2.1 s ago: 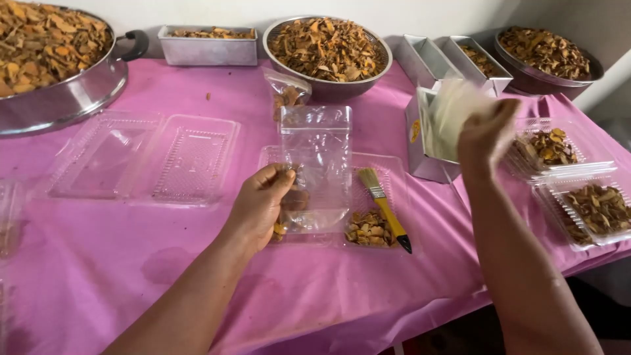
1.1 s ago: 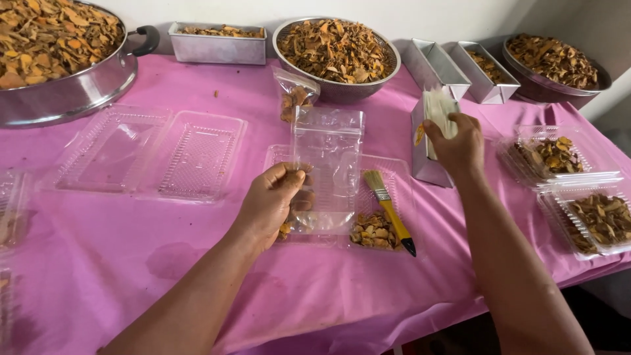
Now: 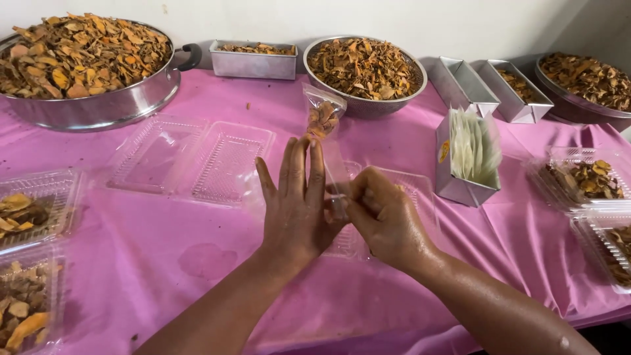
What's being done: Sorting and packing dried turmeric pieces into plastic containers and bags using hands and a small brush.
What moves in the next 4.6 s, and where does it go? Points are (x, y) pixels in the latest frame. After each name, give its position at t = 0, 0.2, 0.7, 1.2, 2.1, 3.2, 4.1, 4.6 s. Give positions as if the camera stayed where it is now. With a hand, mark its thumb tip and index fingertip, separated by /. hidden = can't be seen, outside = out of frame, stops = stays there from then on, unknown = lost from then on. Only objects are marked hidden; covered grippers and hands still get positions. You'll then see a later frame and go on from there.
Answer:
clear zip pouch: (333, 182) (336, 184) (309, 199) (330, 197) (349, 204) (316, 180) (324, 185) (301, 164)
small yellow-handled brush: (413, 226) (413, 226) (413, 226) (413, 226) (413, 226) (413, 226) (399, 229) (400, 200)
left hand: (349, 202)/(316, 142) (366, 234)/(320, 144) (366, 220)/(334, 148) (374, 231)/(337, 149) (381, 251)/(353, 170) (344, 203)/(316, 138) (344, 208)/(327, 145) (330, 190)/(298, 125)
right hand: (348, 202)/(353, 198) (345, 199)/(348, 195) (365, 177)/(355, 186) (369, 188)/(353, 189) (361, 209)/(356, 188) (374, 266)/(368, 251) (404, 234)/(391, 220) (412, 212)/(399, 201)

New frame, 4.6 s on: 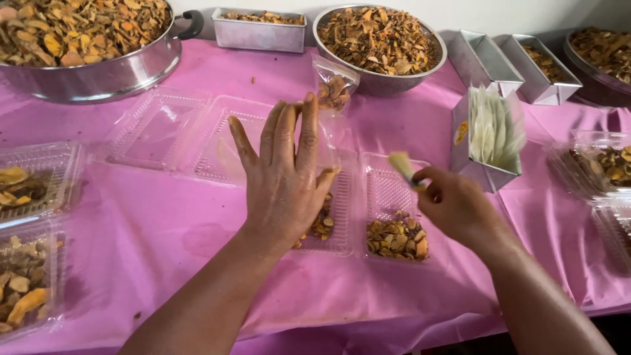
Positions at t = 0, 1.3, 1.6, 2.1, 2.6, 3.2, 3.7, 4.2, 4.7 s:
clear zip pouch: (311, 143) (345, 160) (345, 161) (344, 160) (341, 166) (373, 153) (349, 115) (368, 142) (377, 160)
small yellow-handled brush: (416, 183) (340, 186) stops
bunch of dried turmeric pieces: (396, 239) (393, 194) (418, 158) (418, 158) (408, 159) (391, 161) (398, 116) hidden hidden
left hand: (341, 172)/(309, 99) (353, 187)/(380, 127) (353, 188)/(379, 131) (367, 176)/(398, 131) (361, 182)/(394, 132) (406, 194)/(382, 109) (392, 165)/(281, 52) (387, 178)/(368, 96) (399, 192)/(389, 120)
right hand: (426, 197)/(413, 185) (384, 203)/(370, 172) (399, 177)/(397, 147) (388, 180)/(407, 140) (392, 174)/(392, 153) (447, 149)/(451, 144) (383, 237)/(369, 203) (382, 223)/(377, 214) (458, 153)/(479, 138)

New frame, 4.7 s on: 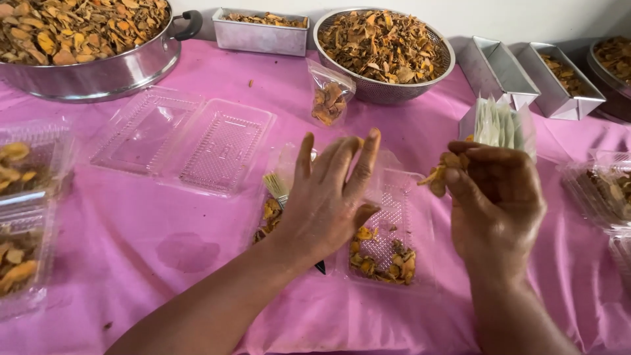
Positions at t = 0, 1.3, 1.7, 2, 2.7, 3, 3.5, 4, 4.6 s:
clear zip pouch: (360, 177) (324, 135) (299, 136) (343, 146) (366, 170) (369, 179) (350, 166) (294, 145) (366, 172)
bunch of dried turmeric pieces: hidden (328, 166) (328, 171) (328, 174) (333, 181) (336, 183) (340, 188) (313, 183) (346, 190)
left hand: (385, 212)/(371, 136) (364, 163)/(257, 66) (334, 145)/(225, 68) (378, 186)/(302, 98) (385, 210)/(377, 143) (393, 218)/(382, 147) (390, 205)/(328, 111) (311, 161)/(229, 74) (385, 213)/(351, 125)
right hand: (447, 176)/(471, 161) (400, 219)/(394, 205) (389, 226)/(391, 232) (362, 265)/(348, 222) (378, 240)/(357, 232) (435, 175)/(436, 158) (440, 167)/(429, 144) (395, 263)/(371, 260) (426, 158)/(431, 135)

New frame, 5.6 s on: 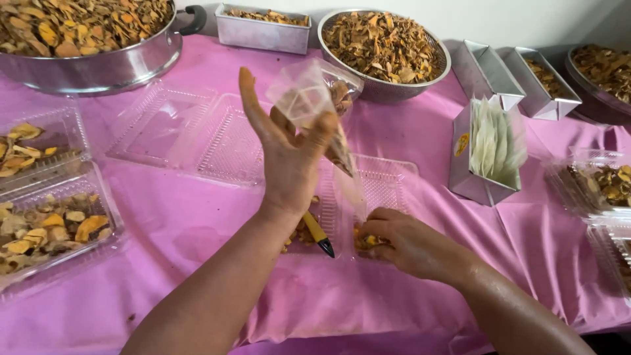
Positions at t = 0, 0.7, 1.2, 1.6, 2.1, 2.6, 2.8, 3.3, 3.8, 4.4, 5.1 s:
clear zip pouch: (320, 128) (374, 156) (372, 167) (340, 131) (328, 128) (344, 131) (353, 133) (364, 145) (383, 159) (381, 167) (346, 125)
bunch of dried turmeric pieces: (338, 153) (357, 174) (351, 163) (345, 152) (335, 139) (341, 149) (346, 151) (352, 158) (367, 171) (376, 177) (351, 148)
left hand: (332, 117)/(244, 71) (391, 185)/(363, 118) (395, 199)/(383, 131) (375, 153)/(280, 75) (361, 138)/(255, 70) (383, 163)/(285, 79) (388, 172)/(295, 82) (397, 180)/(317, 90) (405, 199)/(372, 122) (400, 207)/(376, 124) (379, 153)/(274, 74)
right hand: (366, 254)/(358, 245) (382, 229)/(376, 224) (396, 160)/(390, 149) (435, 159)/(426, 147) (389, 240)/(381, 236) (366, 258)/(358, 245) (362, 260)/(364, 259) (384, 269)/(355, 260) (397, 256)/(390, 255) (395, 164)/(392, 150) (361, 262)/(358, 264)

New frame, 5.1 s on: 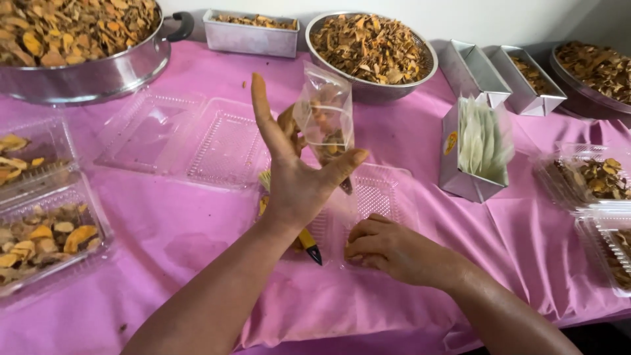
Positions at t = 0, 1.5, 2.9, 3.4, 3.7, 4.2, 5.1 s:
clear zip pouch: (328, 128) (379, 174) (370, 165) (373, 169) stops
bunch of dried turmeric pieces: (334, 151) (368, 185) (360, 178) (363, 180) stops
left hand: (361, 155)/(256, 80) (394, 214)/(375, 146) (398, 202)/(339, 119) (395, 204)/(348, 122) (393, 207)/(346, 118) (399, 213)/(347, 119) (397, 204)/(347, 122)
right hand: (352, 262)/(350, 264) (422, 179)/(424, 172) (356, 259)/(350, 261) (355, 261)/(347, 266) (433, 220)/(425, 214) (451, 153)/(443, 151) (387, 270)/(381, 278)

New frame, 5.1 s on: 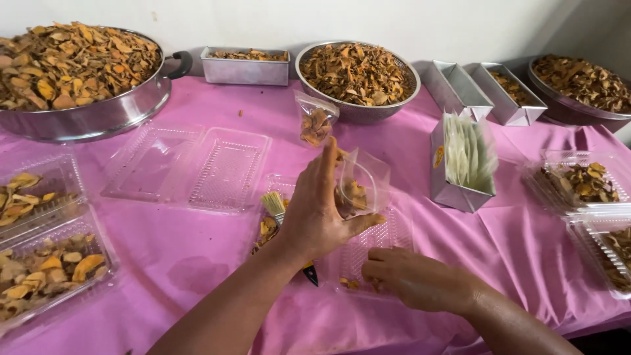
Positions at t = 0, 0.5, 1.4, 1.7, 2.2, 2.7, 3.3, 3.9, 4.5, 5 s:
clear zip pouch: (361, 185) (356, 182) (391, 166) (371, 184) (392, 166) (401, 155) (368, 184) (369, 191) (380, 199) (371, 199)
bunch of dried turmeric pieces: (352, 195) (349, 193) (388, 179) (369, 189) (383, 180) (390, 173) (365, 199) (363, 212) (375, 222) (364, 217)
left hand: (385, 217)/(330, 145) (380, 221)/(329, 136) (351, 193)/(362, 172) (351, 196)/(359, 192) (354, 194)/(362, 182) (358, 199)/(366, 175) (369, 210)/(373, 209) (371, 195)/(366, 186) (359, 183)/(382, 179) (354, 181)/(354, 177)
right hand: (383, 283)/(378, 290) (415, 166)/(419, 158) (427, 154)/(444, 118) (416, 154)/(382, 141) (449, 149)/(422, 119) (445, 144)/(412, 138) (409, 166)/(388, 180) (390, 183)/(376, 203) (377, 185)/(364, 156) (380, 179)/(356, 173)

